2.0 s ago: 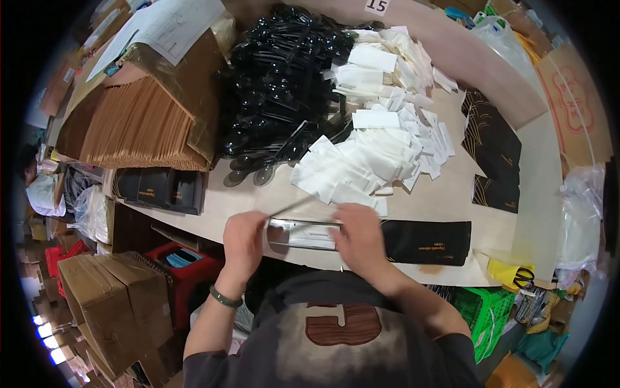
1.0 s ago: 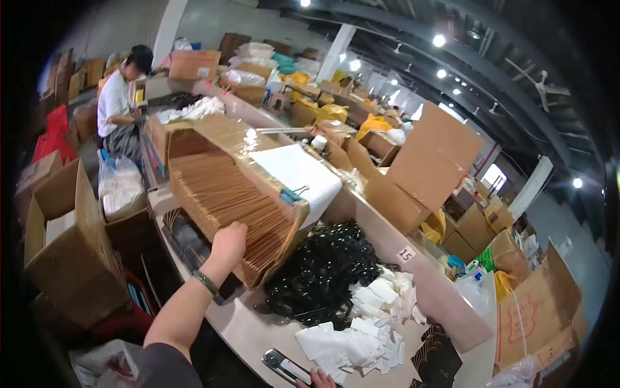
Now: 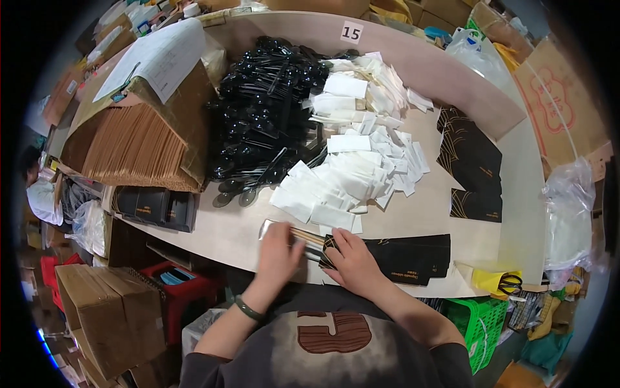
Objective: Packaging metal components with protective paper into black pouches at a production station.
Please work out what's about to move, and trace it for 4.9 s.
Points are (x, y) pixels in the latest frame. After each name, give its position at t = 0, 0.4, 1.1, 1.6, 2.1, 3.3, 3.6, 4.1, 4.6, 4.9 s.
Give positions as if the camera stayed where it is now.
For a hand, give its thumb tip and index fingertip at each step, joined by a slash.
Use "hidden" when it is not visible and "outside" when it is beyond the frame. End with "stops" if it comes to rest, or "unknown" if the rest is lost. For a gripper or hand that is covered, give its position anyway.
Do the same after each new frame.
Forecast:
shiny metal loading tray: (298, 241) (299, 256) (322, 245) (296, 254) stops
black pouch with gold print: (389, 254) (388, 252) (475, 211) stops
dark plastic spoon: hidden hidden hidden hidden (258, 186) (275, 225) (279, 232) (285, 244) (292, 255) (292, 255)
white napkin with small packet: hidden hidden hidden hidden (334, 218) (300, 250) (316, 264) (310, 255) (305, 247) (305, 247)
left hand: (302, 244)/(290, 228) (308, 269)/(306, 239) (295, 271)/(291, 244) (323, 272)/(328, 231) (256, 200)/(254, 184) (263, 241)/(262, 232) (282, 262)/(295, 252) (152, 166)/(153, 165) (196, 214)/(198, 215) (250, 242)/(250, 239)
right hand: (329, 269)/(331, 250) (331, 269)/(331, 258) (347, 257)/(360, 260) (388, 191)/(393, 191) (357, 225)/(356, 221) (312, 255)/(316, 246) (328, 269)/(320, 258) (314, 263)/(302, 249) (325, 268)/(315, 256) (324, 267)/(314, 256)

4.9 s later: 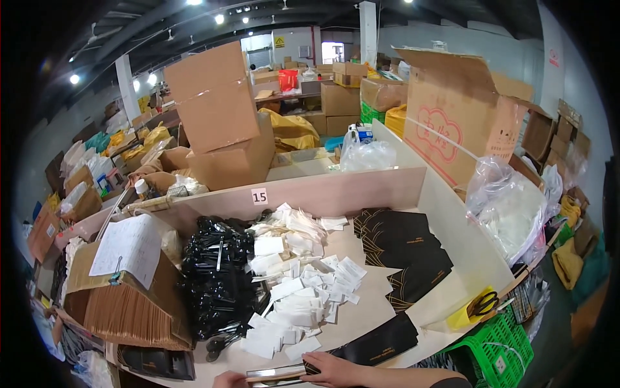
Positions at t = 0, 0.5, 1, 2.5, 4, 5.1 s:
shiny metal loading tray: (279, 375) (284, 372) (287, 349) (285, 379) stops
black pouch with gold print: (368, 348) (366, 347) (415, 278) hidden hidden hidden
white napkin with small packet: hidden hidden hidden (278, 343) (292, 375) (292, 375)
left hand: (246, 381)/(246, 379) (305, 376)/(293, 363) (297, 387)/(281, 380) (234, 348)/(231, 342) (214, 349)/(212, 348) (261, 383)/(258, 381)
right hand: (313, 382)/(299, 376) (311, 381)/(298, 367) (361, 347)/(359, 333) (287, 353)/(293, 349) (319, 385)/(306, 377) (316, 387)/(301, 377)

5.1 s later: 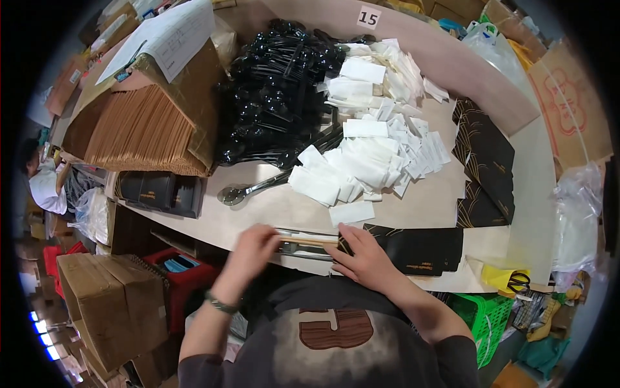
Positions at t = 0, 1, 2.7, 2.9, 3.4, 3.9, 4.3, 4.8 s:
shiny metal loading tray: (308, 244) (400, 268) (307, 241) stops
black pouch with gold print: (405, 247) (487, 213) (487, 213) hidden hidden hidden hidden hidden
dark plastic spoon: hidden hidden (265, 186) (259, 193) (278, 213) (298, 233) (314, 248) (314, 248)
white napkin with small packet: hidden hidden (312, 229) (312, 239) (318, 238) (324, 237) stops
left hand: (277, 240)/(273, 235) (350, 294)/(364, 263) (258, 193)/(258, 188) (256, 203)/(256, 198) (306, 236)/(307, 231) (202, 131)/(200, 133) (175, 140)/(178, 142) (257, 231)/(261, 228)
right hand: (337, 267)/(329, 248) (376, 266)/(379, 246) (331, 235)/(333, 233) (324, 251)/(329, 246) (336, 262)/(329, 246) (350, 259)/(343, 237) (361, 262)/(351, 244) (350, 266)/(341, 253)

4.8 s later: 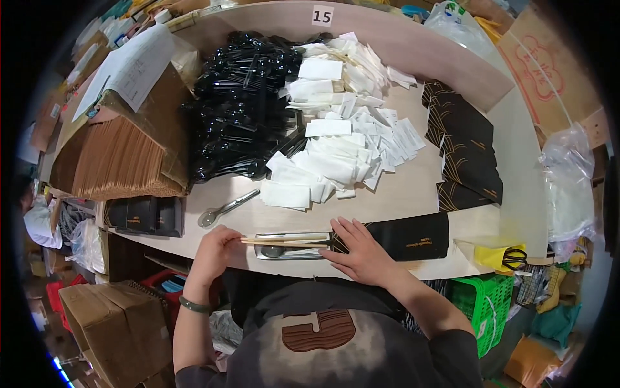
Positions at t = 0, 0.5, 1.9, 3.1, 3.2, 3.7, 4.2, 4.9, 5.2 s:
black pouch with gold print: (395, 238) (386, 238) (471, 195) hidden hidden hidden hidden hidden hidden
dark plastic spoon: (228, 208) (228, 208) (228, 208) (235, 205) (230, 200) (245, 219) (258, 227) (283, 230) (287, 245)
pair of wooden chopsticks: (284, 242) (299, 231) hidden hidden hidden hidden hidden hidden hidden
white napkin with small packet: (286, 195) (286, 195) (286, 195) (287, 198) (293, 201) (287, 246) (288, 243) (300, 243) (300, 243)
small white paper packet: hidden hidden hidden hidden hidden hidden hidden (326, 217) (368, 200)
left hand: (237, 243)/(240, 239) (293, 237)/(281, 226) (280, 278)/(286, 238) (228, 215)/(226, 210) (225, 213)/(224, 209) (239, 228)/(238, 227) (251, 238)/(250, 237) (288, 243)/(273, 238) (275, 245)/(270, 243)
right hand: (333, 266)/(321, 253) (327, 263)/(328, 244) (318, 251)/(324, 251) (310, 211)/(310, 204) (319, 209)/(316, 203) (310, 249)/(311, 243) (306, 240)/(306, 236) (345, 215)/(341, 200) (335, 246)/(333, 219)

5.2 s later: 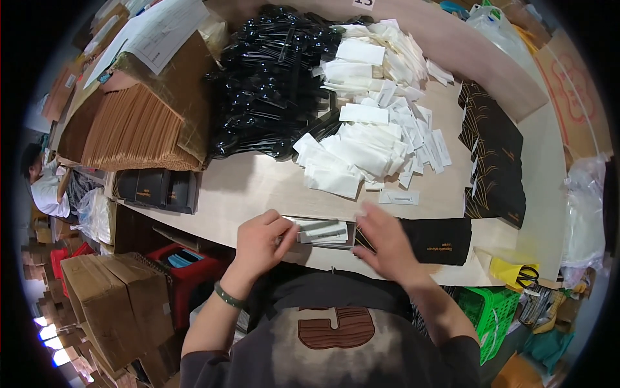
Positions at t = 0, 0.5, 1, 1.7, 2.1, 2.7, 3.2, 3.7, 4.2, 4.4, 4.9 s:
shiny metal loading tray: (318, 233) (318, 233) (318, 233) (312, 228) (330, 227) (357, 224) (319, 243) (307, 239) stops
black pouch with gold print: (415, 241) (412, 238) (413, 239) (407, 239) (406, 245) (499, 205) (499, 205) hidden hidden hidden hidden
black pouch with gold print: hidden hidden hidden hidden hidden (427, 238) (414, 241) stops
dark plastic spoon: hidden hidden hidden hidden hidden hidden hidden hidden (284, 158) (270, 171) (313, 241)
pair of wooden chopsticks: hidden hidden (126, 134) (310, 218) hidden hidden hidden hidden hidden hidden hidden
white napkin with small packet: hidden hidden hidden hidden hidden hidden (330, 180) (330, 180) (337, 182) (319, 210) (319, 230)
left hand: (296, 232)/(291, 229) (147, 131)/(146, 130) (146, 169)/(148, 162) (302, 223)/(286, 210) (325, 258)/(321, 228) (324, 264)/(323, 237) (295, 259)/(308, 225) (263, 198)/(263, 184) (271, 172)/(268, 161) (255, 190)/(250, 180) (301, 240)/(297, 237)
right hand: (359, 240)/(361, 212) (378, 223)/(384, 201) (350, 258)/(338, 245) (346, 258)/(347, 237) (346, 259)/(345, 249) (360, 251)/(376, 238) (351, 236)/(351, 232) (393, 210)/(399, 202) (343, 206)/(347, 196) (328, 223)/(328, 207) (342, 254)/(328, 237)

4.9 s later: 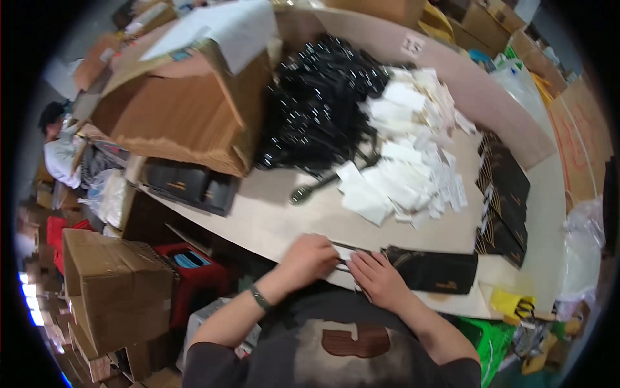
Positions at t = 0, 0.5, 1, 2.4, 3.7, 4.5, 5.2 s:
shiny metal loading tray: (339, 258) (339, 258) (339, 258) (396, 256) (338, 255) stops
black pouch with gold print: hidden hidden hidden (442, 273) (427, 273) stops
dark plastic spoon: (316, 186) (316, 186) (316, 186) (316, 186) (326, 189) (336, 262) (332, 253)
white napkin with small packet: hidden hidden hidden hidden (363, 209) (343, 250) (347, 252)
left hand: (332, 260)/(329, 257) (213, 142)/(214, 137) (279, 246)/(283, 245) (361, 288)/(364, 267) (320, 199)/(319, 188) (322, 255)/(326, 253) (192, 125)/(191, 124)
right hand: (365, 278)/(357, 260) (363, 285)/(356, 272) (378, 283)/(367, 270) (385, 276)/(398, 263) (370, 231)/(371, 228) (360, 273)/(353, 258) (366, 285)/(359, 267)

